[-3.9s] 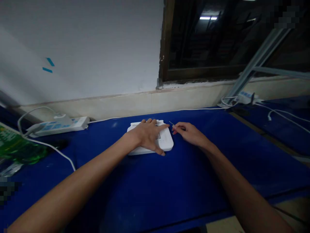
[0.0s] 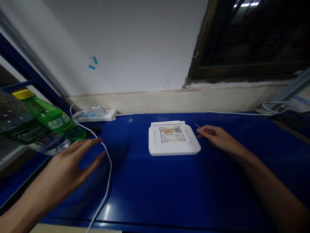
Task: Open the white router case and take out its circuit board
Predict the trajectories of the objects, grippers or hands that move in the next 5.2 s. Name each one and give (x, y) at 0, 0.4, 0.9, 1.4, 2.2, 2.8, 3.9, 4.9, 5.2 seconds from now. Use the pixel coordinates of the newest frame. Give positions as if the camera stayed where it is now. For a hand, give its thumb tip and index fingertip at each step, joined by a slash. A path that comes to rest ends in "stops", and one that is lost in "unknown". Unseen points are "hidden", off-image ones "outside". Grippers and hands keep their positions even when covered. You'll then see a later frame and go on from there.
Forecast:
white router: (174, 138) (173, 138) (194, 129) (186, 138) (181, 141) (180, 136) stops
small screwdriver with translucent purple handle: (203, 131) (205, 130) (207, 128) (210, 127) (213, 126) (204, 123) (195, 118) (196, 117) (198, 120)
right hand: (196, 129)/(197, 134) (198, 129)/(197, 133) (205, 124)/(205, 130) (198, 126)/(207, 132) (207, 128)/(205, 129) (203, 126)/(202, 130) (189, 117)/(187, 119) (192, 116)/(187, 116) (192, 121)/(185, 116)

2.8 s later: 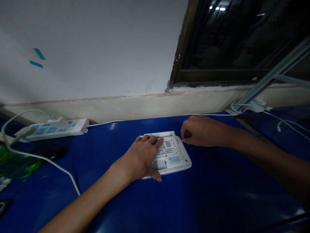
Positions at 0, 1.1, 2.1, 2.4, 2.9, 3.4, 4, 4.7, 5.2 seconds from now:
small screwdriver with translucent purple handle: (187, 135) (178, 128) (179, 129) (181, 132) (182, 131) stops
left hand: (159, 181)/(164, 139) (159, 182)/(164, 140) (159, 180)/(164, 138) (159, 180)/(164, 138) (160, 177)/(164, 139) (159, 176)/(163, 139) (159, 174)/(163, 138) (158, 173)/(161, 138) (155, 172)/(161, 137)
right hand: (187, 138)/(186, 143) (172, 128)/(171, 129) (175, 129)/(170, 127) (176, 134)/(169, 128) (176, 132)/(170, 127) (174, 132)/(170, 130) (175, 128)/(169, 127) (173, 130)/(169, 128) (177, 130)/(167, 125)

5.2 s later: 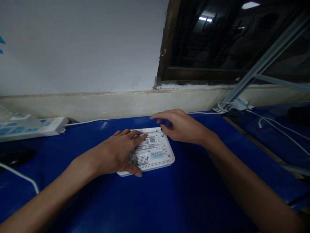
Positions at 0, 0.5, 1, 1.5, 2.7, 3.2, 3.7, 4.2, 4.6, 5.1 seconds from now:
small screwdriver with translucent purple handle: (167, 125) (166, 126) (166, 125) (165, 127) (165, 126) (166, 124) (163, 125) (175, 114) (169, 120) (165, 123)
left hand: (139, 174)/(147, 135) (146, 160)/(147, 133) (147, 158)/(150, 134) (147, 157)/(149, 133) (149, 151)/(151, 133) (148, 150)/(151, 133) (148, 150)/(151, 133) (161, 141)/(163, 132) (157, 142)/(156, 130) (154, 144)/(154, 131)
right hand: (162, 126)/(151, 121) (161, 128)/(152, 119) (161, 126)/(153, 123) (162, 129)/(152, 122) (159, 128)/(154, 125) (158, 128)/(154, 123) (163, 130)/(156, 127) (173, 121)/(167, 112) (169, 125)/(163, 122) (166, 128)/(160, 126)

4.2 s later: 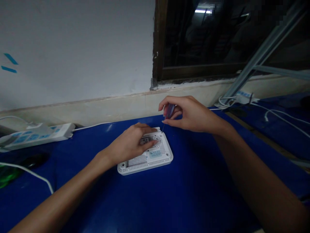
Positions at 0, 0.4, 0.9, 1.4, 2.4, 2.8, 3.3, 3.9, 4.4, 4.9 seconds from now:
small screwdriver with translucent purple handle: (168, 115) (164, 120) (161, 123) (165, 119) (198, 117) (196, 117) (181, 128) (171, 138) (169, 139) (168, 140)
left hand: (158, 141)/(160, 131) (155, 142)/(155, 130) (152, 144)/(152, 131) (158, 142)/(160, 130) (175, 139)/(180, 141) (177, 140)/(180, 135) (155, 172)/(154, 138) (153, 165)/(153, 137) stops
right hand: (167, 121)/(160, 113) (165, 125)/(159, 122) (163, 128)/(156, 126) (164, 123)/(159, 120) (199, 123)/(190, 117) (196, 122)/(187, 114) (176, 138)/(177, 121) (160, 140)/(162, 139) (162, 140)/(153, 135) (163, 142)/(150, 131)

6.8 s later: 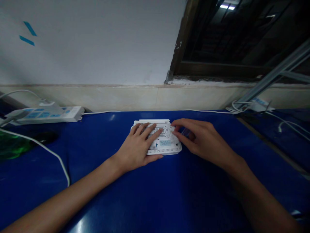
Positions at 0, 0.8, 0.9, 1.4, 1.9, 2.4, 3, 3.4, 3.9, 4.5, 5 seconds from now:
small screwdriver with translucent purple handle: (184, 134) (187, 135) (185, 136) (184, 134) (185, 135) (190, 134) (208, 125) (218, 120) (218, 122) (202, 122) (145, 129)
right hand: (179, 135)/(170, 126) (181, 137)/(170, 125) (180, 138)/(169, 125) (180, 136)/(170, 125) (181, 140)/(172, 124) (187, 138)/(179, 119) (200, 130)/(203, 105) (211, 123)/(213, 105) (211, 125)/(210, 108) (194, 128)/(200, 109) (142, 136)/(139, 120)

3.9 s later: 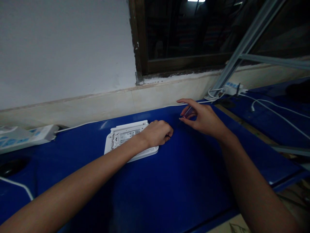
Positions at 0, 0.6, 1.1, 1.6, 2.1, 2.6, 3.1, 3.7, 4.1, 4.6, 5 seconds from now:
small screwdriver with translucent purple handle: (186, 115) (166, 119) (108, 138) (95, 150) (85, 155) (76, 154) (86, 155) (92, 157) (93, 158) (94, 157) (93, 155)
left hand: (166, 137)/(171, 138) (133, 146)/(137, 131) (102, 166)/(104, 141) (96, 169)/(101, 147) (96, 169)/(101, 150) (74, 161)/(78, 138) (97, 156)/(95, 149) (100, 157)/(99, 145) (100, 158)/(100, 149) (97, 159)/(102, 148) (97, 157)/(100, 142)
right hand: (182, 119)/(177, 102) (160, 126)/(164, 106) (107, 146)/(99, 130) (97, 158)/(83, 146) (86, 159)/(65, 149) (124, 167)/(111, 129) (134, 165)/(123, 136) stops

